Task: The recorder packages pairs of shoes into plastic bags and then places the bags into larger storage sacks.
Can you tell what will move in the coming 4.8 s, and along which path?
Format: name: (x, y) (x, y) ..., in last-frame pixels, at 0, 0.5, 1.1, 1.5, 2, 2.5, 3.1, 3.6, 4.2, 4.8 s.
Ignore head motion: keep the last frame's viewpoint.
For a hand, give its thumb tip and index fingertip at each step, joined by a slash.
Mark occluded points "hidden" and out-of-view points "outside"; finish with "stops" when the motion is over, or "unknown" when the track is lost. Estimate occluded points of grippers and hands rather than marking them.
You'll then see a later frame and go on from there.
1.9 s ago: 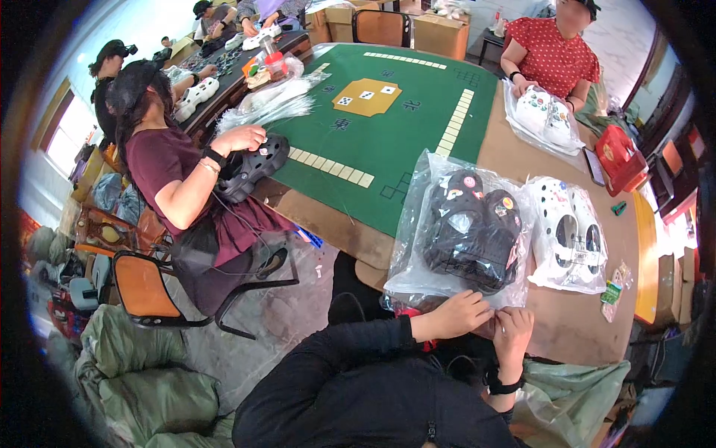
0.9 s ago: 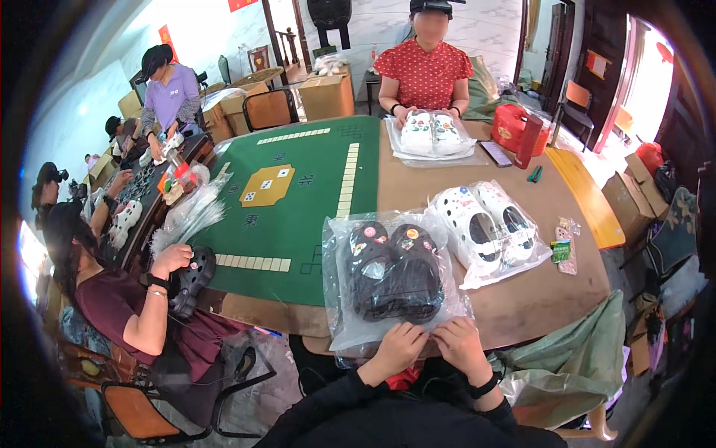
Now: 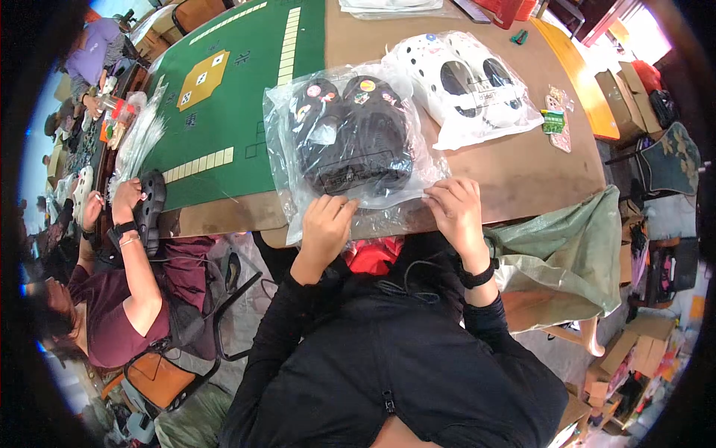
left hand: (352, 211)/(355, 203) (349, 213)/(351, 206) (421, 216)/(431, 190) (427, 215)/(434, 197) (429, 216)/(428, 209) (428, 219)/(422, 211) (420, 221)/(417, 212) (417, 220)/(417, 210) (419, 223)/(419, 210) (155, 139)/(109, 139)
right hand: (429, 201)/(431, 192) (459, 199)/(460, 191) (447, 209)/(450, 202) (444, 205)/(445, 200) (440, 200)/(440, 207) (435, 202)/(432, 210) (430, 200)/(426, 208) (429, 200)/(426, 208) stops

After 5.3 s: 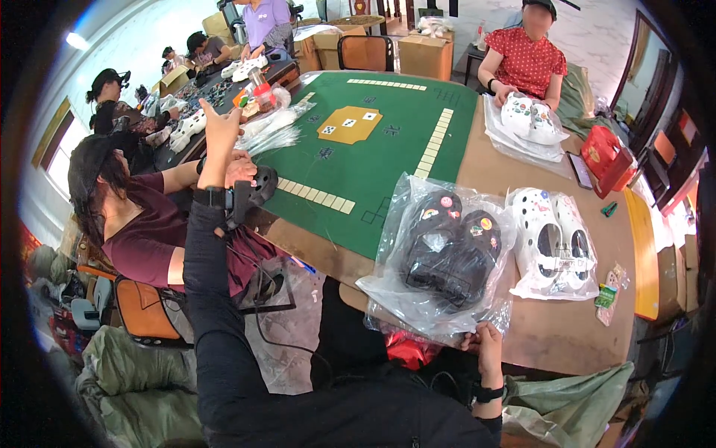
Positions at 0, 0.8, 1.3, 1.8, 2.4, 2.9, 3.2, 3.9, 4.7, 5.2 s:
left hand: (240, 111)/(199, 104) (238, 123)/(205, 116) (239, 135)/(215, 120) (409, 312)/(427, 298) (460, 347)/(479, 331) (460, 345)/(471, 332) (461, 344)/(469, 331) (459, 345)/(470, 332) (457, 345)/(473, 335) (451, 345)/(461, 339)
right hand: (479, 324)/(475, 330) (480, 324)/(476, 329) (480, 324)/(475, 329) (481, 324)/(477, 329) (480, 327)/(477, 334) (471, 337)/(468, 343) (471, 333)/(468, 340) (473, 332)/(468, 340) (476, 332)/(470, 342) (468, 330)/(461, 342)

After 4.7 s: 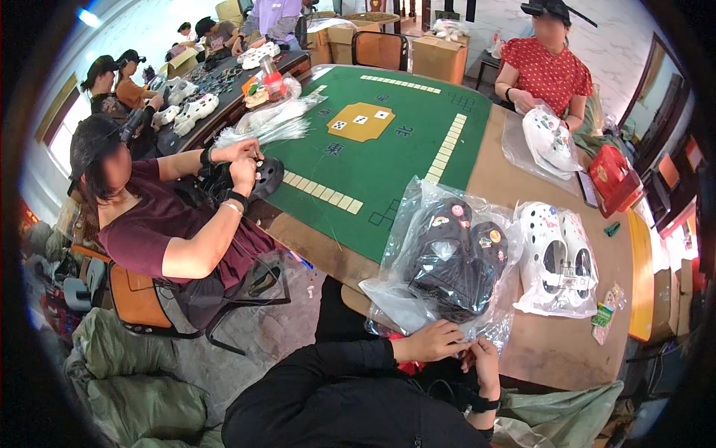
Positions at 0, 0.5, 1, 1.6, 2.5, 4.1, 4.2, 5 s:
left hand: (454, 352)/(471, 343) (448, 352)/(458, 346) (447, 351)/(458, 345) (451, 352)/(462, 344) (449, 354)/(462, 344) (439, 325)/(437, 322) (439, 326)/(437, 322) (437, 340)/(453, 327)
right hand: (473, 340)/(466, 350) (465, 338)/(458, 349) (463, 338)/(459, 349) (469, 339)/(463, 349) (467, 338)/(460, 348) (516, 331)/(512, 335) (515, 333)/(514, 335) (437, 296)/(454, 265)

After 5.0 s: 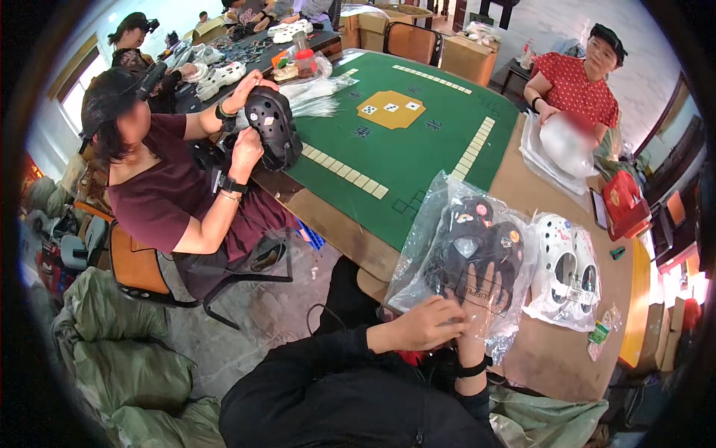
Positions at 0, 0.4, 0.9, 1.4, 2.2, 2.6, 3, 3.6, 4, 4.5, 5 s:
left hand: (449, 335)/(468, 324) (435, 307)/(441, 275) stops

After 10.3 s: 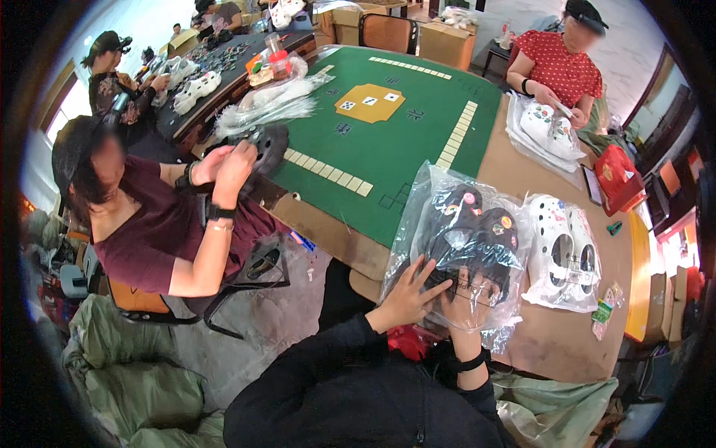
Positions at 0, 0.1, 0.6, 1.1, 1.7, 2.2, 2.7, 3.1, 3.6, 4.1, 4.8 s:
left hand: (429, 300)/(451, 282) (430, 300)/(452, 283) (442, 310)/(463, 288) (434, 310)/(454, 284) (430, 306)/(444, 278) (432, 306)/(443, 279) (431, 307)/(443, 280) (430, 307)/(444, 279) (427, 308)/(444, 280) (427, 307)/(438, 281) (424, 307)/(436, 281)

